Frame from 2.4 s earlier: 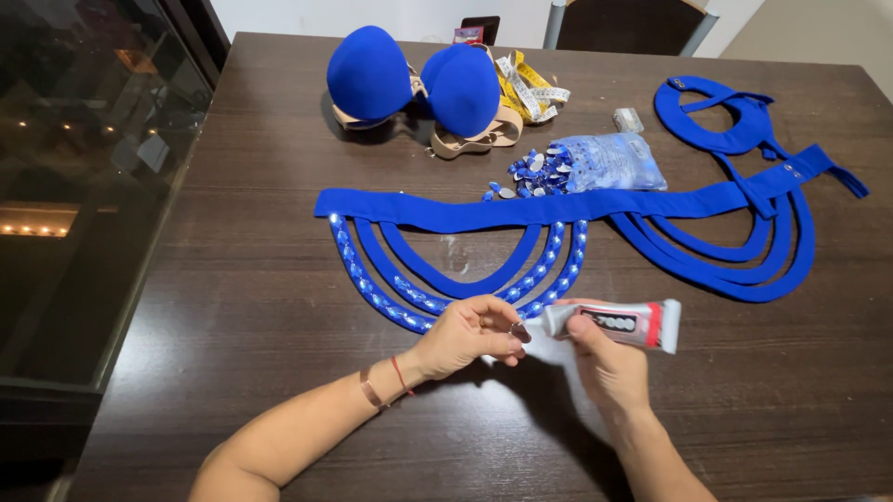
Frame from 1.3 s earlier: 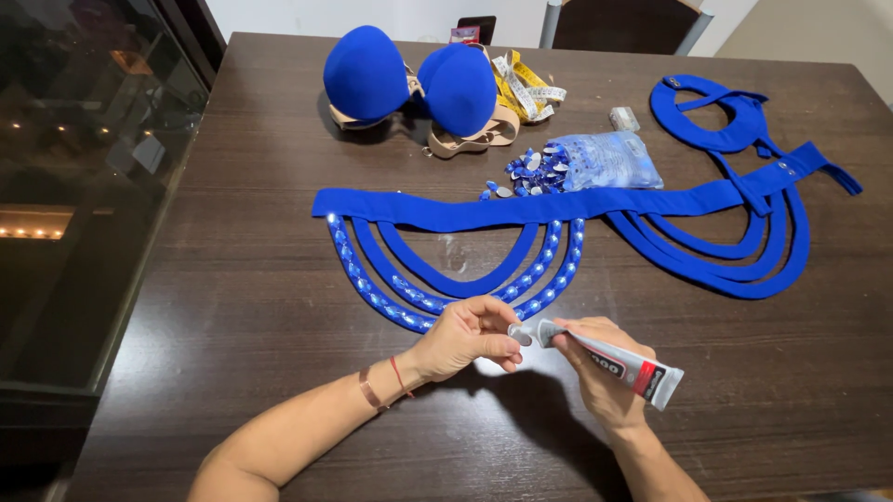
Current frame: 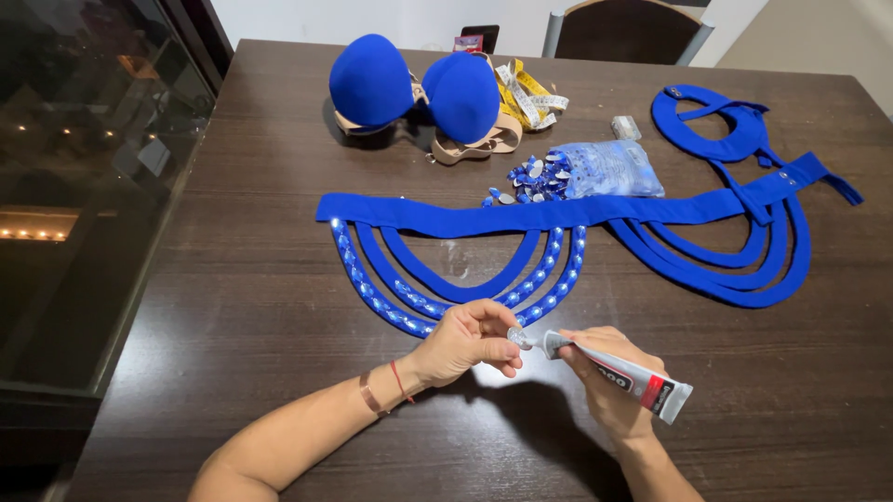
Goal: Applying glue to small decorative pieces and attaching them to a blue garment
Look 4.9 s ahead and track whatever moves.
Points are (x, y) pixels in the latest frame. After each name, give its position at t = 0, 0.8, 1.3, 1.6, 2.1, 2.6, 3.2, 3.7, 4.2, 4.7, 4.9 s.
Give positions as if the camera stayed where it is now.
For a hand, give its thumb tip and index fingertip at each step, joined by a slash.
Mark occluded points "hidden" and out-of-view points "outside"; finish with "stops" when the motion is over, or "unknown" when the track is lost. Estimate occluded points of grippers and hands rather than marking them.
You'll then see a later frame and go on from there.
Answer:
B-7000 glue tube: (619, 374) (648, 316) (684, 321) (686, 328) (695, 334) (696, 337) (703, 341) (708, 343) (725, 334) (699, 322) (690, 320)
blue teardrop rhinestone: (519, 337) (519, 343) hidden hidden hidden hidden (386, 277) stops
left hand: (516, 352)/(516, 329) (519, 356)/(520, 333) (412, 274)/(413, 261) (382, 277)/(385, 275) (382, 278)/(394, 275) (379, 282)/(392, 277) (364, 270)/(397, 248) (381, 274)/(390, 280) (444, 231)/(451, 222) (499, 185)/(504, 192) (504, 185)/(510, 194)
right hand: (565, 349)/(562, 344) (613, 308)/(615, 295) (639, 326)/(652, 310) (640, 330)/(654, 310) (653, 336)/(666, 315) (651, 340)/(665, 317) (659, 342)/(673, 321) (662, 345)/(677, 323) (699, 334)/(694, 315) (675, 316)/(664, 311) (667, 313)/(659, 308)

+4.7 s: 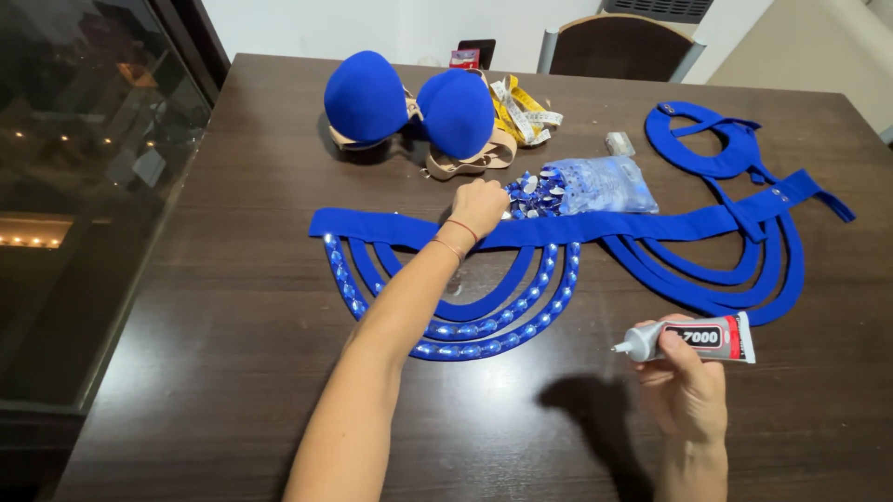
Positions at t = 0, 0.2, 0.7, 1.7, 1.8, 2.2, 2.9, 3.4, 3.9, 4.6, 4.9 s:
B-7000 glue tube: (689, 339) (683, 337) (576, 366) (600, 407) (592, 418) (582, 428) (586, 435) (592, 432) (594, 436) (624, 401) (633, 408)
blue teardrop rhinestone: hidden hidden (548, 360) (516, 361) stops
left hand: (493, 198)/(498, 204) (497, 199)/(504, 207) (546, 359)/(558, 353) (513, 376)/(522, 353) (514, 378)/(524, 355) (513, 379)/(525, 356) (513, 378)/(523, 354) (510, 377)/(521, 353) (510, 378)/(521, 352) (509, 376)/(515, 356) (510, 376)/(513, 356)
right hand: (666, 332)/(654, 327) (657, 329)/(650, 324) (581, 357)/(573, 354) (563, 370)/(572, 357) (561, 376)/(567, 364) (552, 378)/(557, 368) (555, 380)/(559, 373) (560, 375)/(562, 370) (561, 377)/(563, 371) (593, 361)/(602, 353) (606, 376)/(607, 365)

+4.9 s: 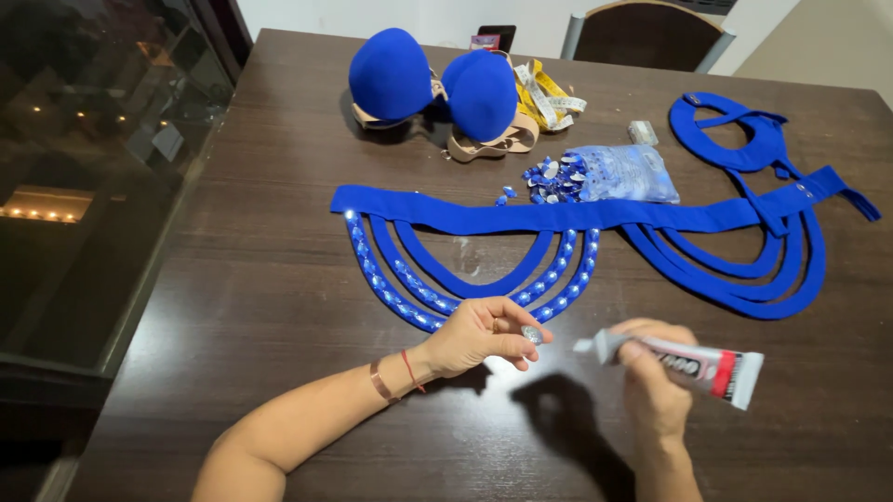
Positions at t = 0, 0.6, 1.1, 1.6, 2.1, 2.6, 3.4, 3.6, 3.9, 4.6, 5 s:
B-7000 glue tube: (677, 361) (701, 332) (613, 351) (599, 358) stops
blue teardrop rhinestone: (532, 335) (454, 261) (423, 240) (494, 317) (497, 320) (503, 331) (403, 244) (389, 245) stops
left hand: (531, 349)/(533, 330) (452, 270)/(457, 254) (428, 247)/(428, 245) (497, 329)/(495, 319) (505, 334)/(505, 309) (499, 334)/(513, 315) (413, 251)/(417, 240) (388, 255)/(397, 247) (386, 259)/(396, 251) stops
right hand: (628, 350)/(629, 340) (671, 320)/(676, 309) (596, 367)/(610, 336) (508, 349)/(505, 294) (496, 342)/(494, 311) (505, 341)/(488, 321) (561, 368)/(549, 299) (592, 370)/(586, 299) (605, 371)/(596, 298) (608, 373)/(597, 297) (611, 374)/(597, 297)

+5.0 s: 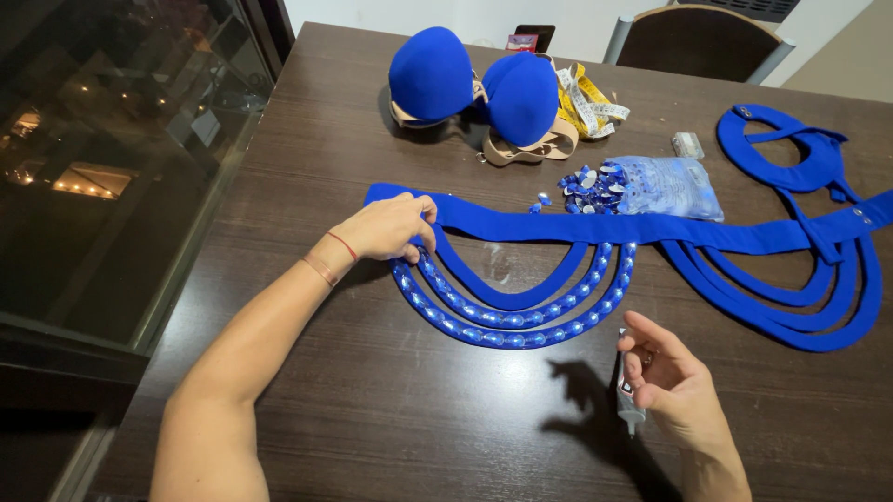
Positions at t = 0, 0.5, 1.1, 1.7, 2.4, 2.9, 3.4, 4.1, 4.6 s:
B-7000 glue tube: (628, 381) (628, 381) (628, 381) (667, 363) (665, 328) (652, 396) (645, 415) (652, 418) (656, 421)
blue teardrop rhinestone: hidden hidden hidden hidden (540, 297) (545, 340) stops
left hand: (413, 263)/(429, 253) (418, 259)/(423, 256) (516, 213)/(512, 201) (546, 186)/(548, 194) (534, 301)/(549, 302) (539, 337)/(553, 337) stops
right hand: (642, 400)/(632, 317) (645, 397)/(637, 316) (613, 375)/(655, 331) (657, 361)/(656, 322) (654, 322)/(637, 303) (584, 366)/(589, 354) (576, 377)/(596, 370) (591, 374)/(603, 373) (588, 371)/(604, 376)

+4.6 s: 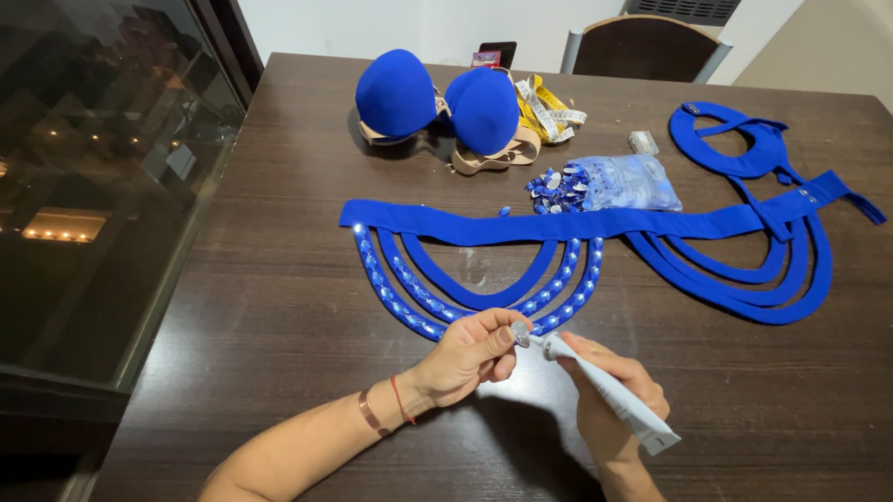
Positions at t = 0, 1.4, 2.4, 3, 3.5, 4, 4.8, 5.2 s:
B-7000 glue tube: (611, 389) (642, 343) stops
blue belt garment with looped straps: (590, 224) (590, 224) (586, 259) (607, 265) stops
blue teardrop rhinestone: (520, 335) (405, 220) (393, 250) hidden hidden hidden (394, 289) (394, 289)
left hand: (513, 332)/(528, 330) (400, 216)/(407, 205) (394, 255)/(394, 246) (396, 294)/(394, 303) (399, 295)/(394, 303) (400, 298)/(395, 305) (387, 297)/(386, 289) (401, 343)/(401, 303)
right hand: (561, 359)/(575, 362) (635, 350)/(655, 312) (574, 277)/(576, 264) (585, 312)/(581, 277) (579, 323)/(581, 278) (577, 327)/(583, 278) (509, 340)/(512, 310) (417, 326)/(418, 316)

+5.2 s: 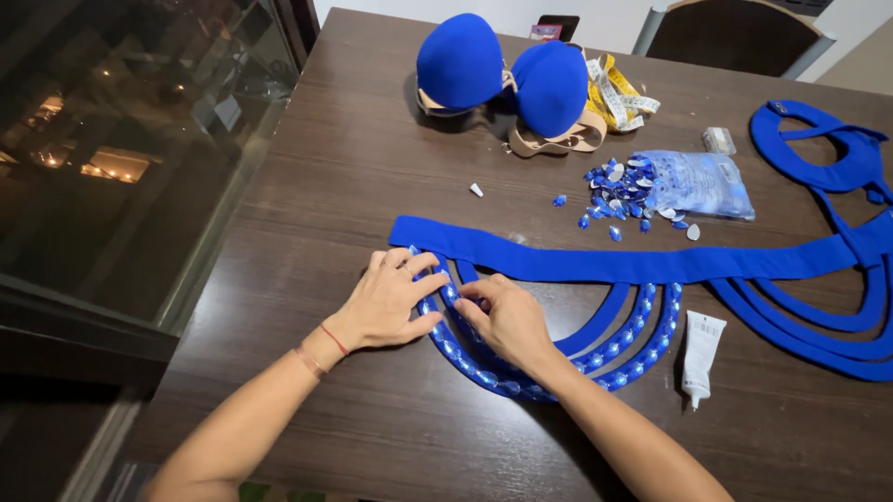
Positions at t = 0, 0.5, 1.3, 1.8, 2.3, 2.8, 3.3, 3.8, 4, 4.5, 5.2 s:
B-7000 glue tube: (700, 356) (700, 356) (700, 356) (723, 348) (742, 348) (773, 306) (698, 307) (660, 315) (684, 326) (719, 377) (719, 390)
blue teardrop rhinestone: hidden hidden hidden hidden hidden hidden (617, 328) (585, 335) (574, 332) (576, 324) (577, 325)
left hand: (442, 319)/(446, 279) (442, 318)/(449, 279) (567, 203)/(554, 190) (561, 187)/(568, 190) (598, 199)/(602, 206) (607, 203)/(613, 207) (613, 333)/(613, 322) (584, 343)/(591, 328) (568, 332)/(576, 315) stops
right hand: (460, 304)/(461, 294) (457, 302)/(453, 296) (662, 352)/(720, 326) (688, 364)/(723, 332) (715, 368)/(721, 339) (723, 319)/(722, 307) (677, 308)/(654, 312) (636, 313)/(603, 318) (638, 325)/(641, 312) (622, 351)/(639, 340) (620, 354)/(629, 351)

